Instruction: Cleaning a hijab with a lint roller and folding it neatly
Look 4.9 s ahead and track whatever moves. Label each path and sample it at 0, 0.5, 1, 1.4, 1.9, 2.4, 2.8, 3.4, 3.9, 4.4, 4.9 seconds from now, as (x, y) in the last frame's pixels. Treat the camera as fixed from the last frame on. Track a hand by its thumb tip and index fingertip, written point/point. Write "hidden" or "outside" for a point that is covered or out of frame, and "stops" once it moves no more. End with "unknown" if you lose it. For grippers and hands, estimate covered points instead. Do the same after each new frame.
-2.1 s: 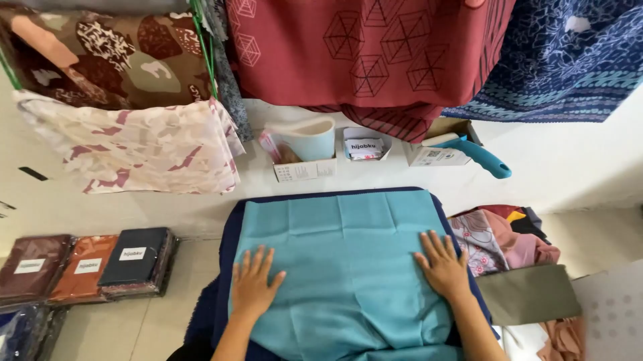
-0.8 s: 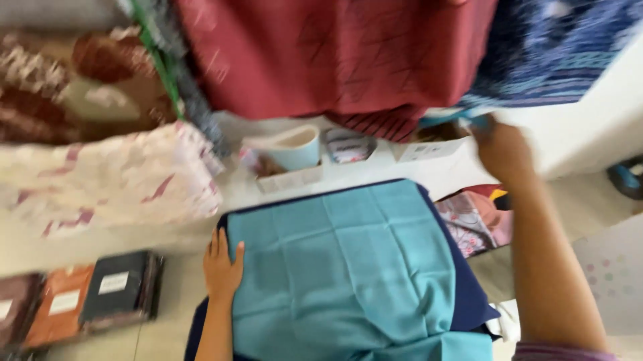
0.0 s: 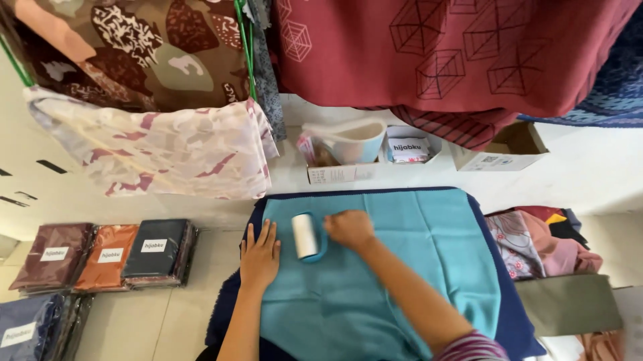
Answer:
teal hijab: (377, 276) (377, 276) (377, 276) (377, 276) (377, 276) (377, 276) (377, 276) (377, 276) (377, 276) (377, 276) (371, 293)
lint roller with blue handle: (316, 236) (461, 229) (332, 226) (477, 222) (302, 272) (476, 266) (341, 290) (495, 283) (521, 149) (517, 165) (517, 161)
left hand: (280, 242)/(276, 225) (279, 247)/(275, 227) (276, 245)/(270, 224) (279, 245)/(273, 225) (269, 234)/(268, 222) (275, 242)/(270, 226) (290, 271)/(289, 249) (286, 283)/(282, 258) (284, 285)/(277, 261) (279, 282)/(279, 268) (266, 308)/(248, 313)
right hand: (330, 220)/(341, 229) (481, 229)/(494, 230) (343, 210)/(354, 219) (497, 212)/(501, 225) (314, 255)/(326, 264) (495, 260)/(509, 270) (353, 278)/(374, 286) (514, 275)/(526, 286) (546, 155)/(526, 179) (552, 168)/(547, 164) (474, 308)/(481, 323)

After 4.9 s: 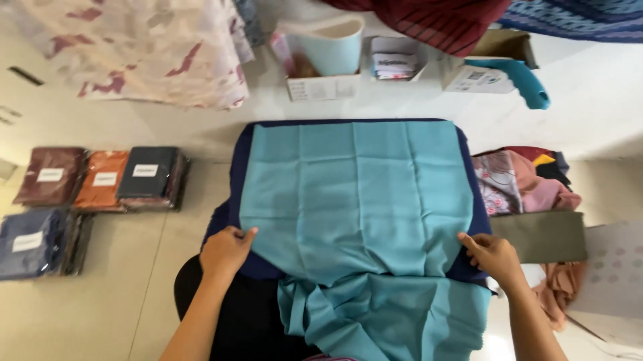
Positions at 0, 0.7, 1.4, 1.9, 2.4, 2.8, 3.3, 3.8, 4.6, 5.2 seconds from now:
left hand: (256, 233)/(240, 239) (271, 262)/(265, 225) (265, 270)/(274, 246) (267, 269)/(273, 251) (231, 172)/(229, 159) (247, 134)/(243, 130) (255, 142)/(251, 141) (313, 160)/(307, 139) (289, 190)/(284, 168) (262, 263)/(249, 270)
right hand: (458, 236)/(465, 251) (465, 246)/(454, 230) (476, 270)/(465, 243) (488, 273)/(480, 256) (519, 170)/(528, 164) (463, 119)/(486, 119) (443, 134)/(463, 127) (367, 159)/(366, 138) (438, 195)/(442, 172) (470, 268)/(491, 286)

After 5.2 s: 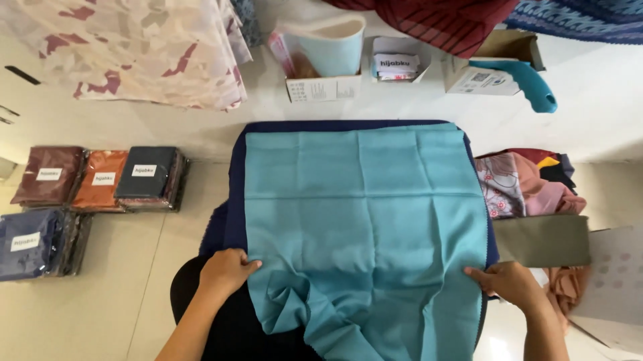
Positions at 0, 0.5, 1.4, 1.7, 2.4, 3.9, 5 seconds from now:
teal hijab: (364, 231) (360, 229) (360, 216) stops
lint roller with blue handle: (517, 75) (517, 75) (511, 65) (571, 36) (304, 182) (459, 157) (466, 158)
left hand: (257, 264)/(244, 271) (247, 272)/(238, 252) (277, 201)/(266, 178) (277, 200)/(265, 178) (261, 177)/(253, 168) (269, 188)/(262, 171) (263, 183)/(250, 166)
right hand: (468, 274)/(488, 292) (479, 280)/(491, 274) (502, 68)/(531, 47) (572, 85)/(594, 79) (312, 169)/(330, 178) (475, 148)/(488, 164) (492, 154)/(501, 169)

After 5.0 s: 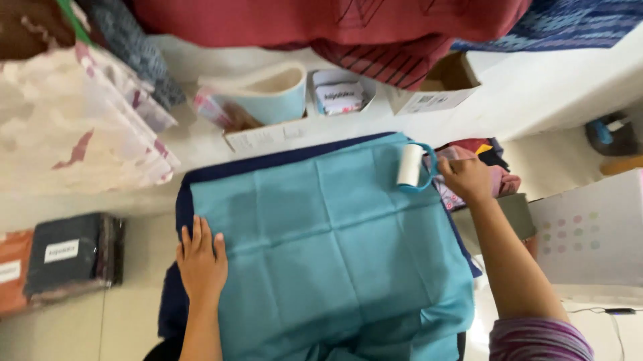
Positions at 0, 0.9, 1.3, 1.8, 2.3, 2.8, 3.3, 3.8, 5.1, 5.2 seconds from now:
teal hijab: (330, 253) (330, 253) (330, 253) (330, 253) (330, 253) (330, 253) (330, 253) (330, 253) (334, 263) (334, 266)
lint roller with blue handle: (422, 167) (454, 211) (300, 275) (424, 243) (325, 291) (434, 248) (505, 115) (456, 79) (465, 87) (465, 87)
left hand: (221, 237)/(202, 220) (242, 252)/(230, 229) (240, 263)/(232, 238) (241, 267)/(232, 242) (239, 268)/(230, 241) (238, 271)/(226, 246) (235, 269)/(224, 243) (233, 270)/(221, 244) (219, 343)/(207, 339) (216, 348)/(218, 350)
right hand: (445, 162)/(455, 173) (468, 200)/(486, 213) (305, 258)/(323, 261) (436, 233)/(450, 243) (329, 270)/(351, 273) (448, 237)/(453, 242) (527, 118)/(505, 138) (459, 68)/(457, 89) (461, 271)/(450, 264) (465, 274)/(460, 275)

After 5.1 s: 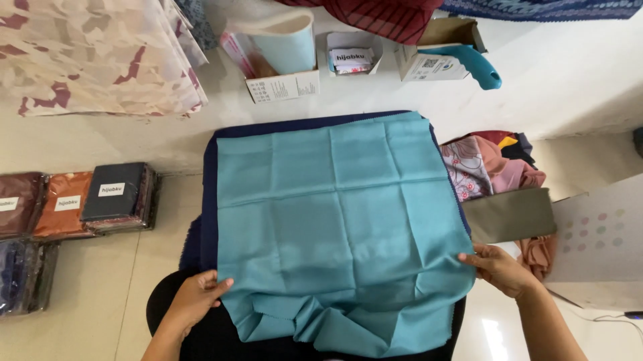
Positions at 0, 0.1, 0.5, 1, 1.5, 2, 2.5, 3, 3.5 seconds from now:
teal hijab: (340, 231) (339, 231) (338, 220) (330, 210) (329, 214) (319, 203) (321, 198) (320, 193) (321, 211)
left hand: (231, 283)/(222, 281) (228, 284)/(229, 289) (183, 194)/(187, 183) (217, 134)/(207, 143) (229, 140)/(219, 144) (218, 260)/(209, 267) (218, 256)/(217, 267) (208, 246)/(210, 252) (209, 276)/(203, 270)
right hand: (465, 257)/(456, 253) (468, 260)/(463, 262) (508, 157)/(513, 159) (432, 127)/(435, 133) (417, 138)/(425, 143) (442, 220)/(447, 224) (431, 222)/(435, 227) (445, 197)/(452, 182) (463, 236)/(463, 225)

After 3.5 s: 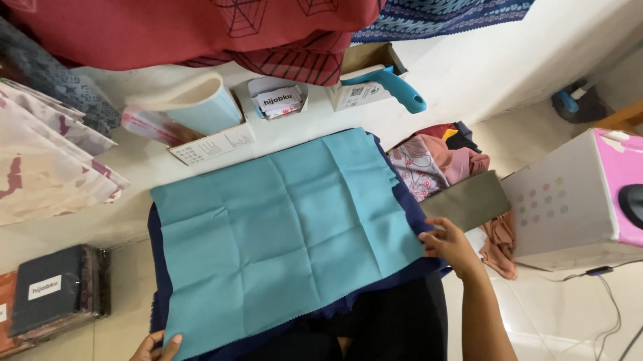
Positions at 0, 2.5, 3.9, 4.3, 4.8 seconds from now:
teal hijab: (283, 241) (306, 250) (286, 231) stops
lint roller with blue handle: (387, 83) (387, 83) (387, 83) (377, 69) (367, 160)
left hand: (178, 342)/(170, 335) outside/(202, 355) (163, 355)/(144, 334) (197, 262)/(180, 245) (191, 249)/(170, 232)
right hand: (426, 237)/(423, 224) (440, 265)/(432, 245) (412, 234)/(422, 227) (375, 80)/(402, 70) (395, 174)/(391, 151)

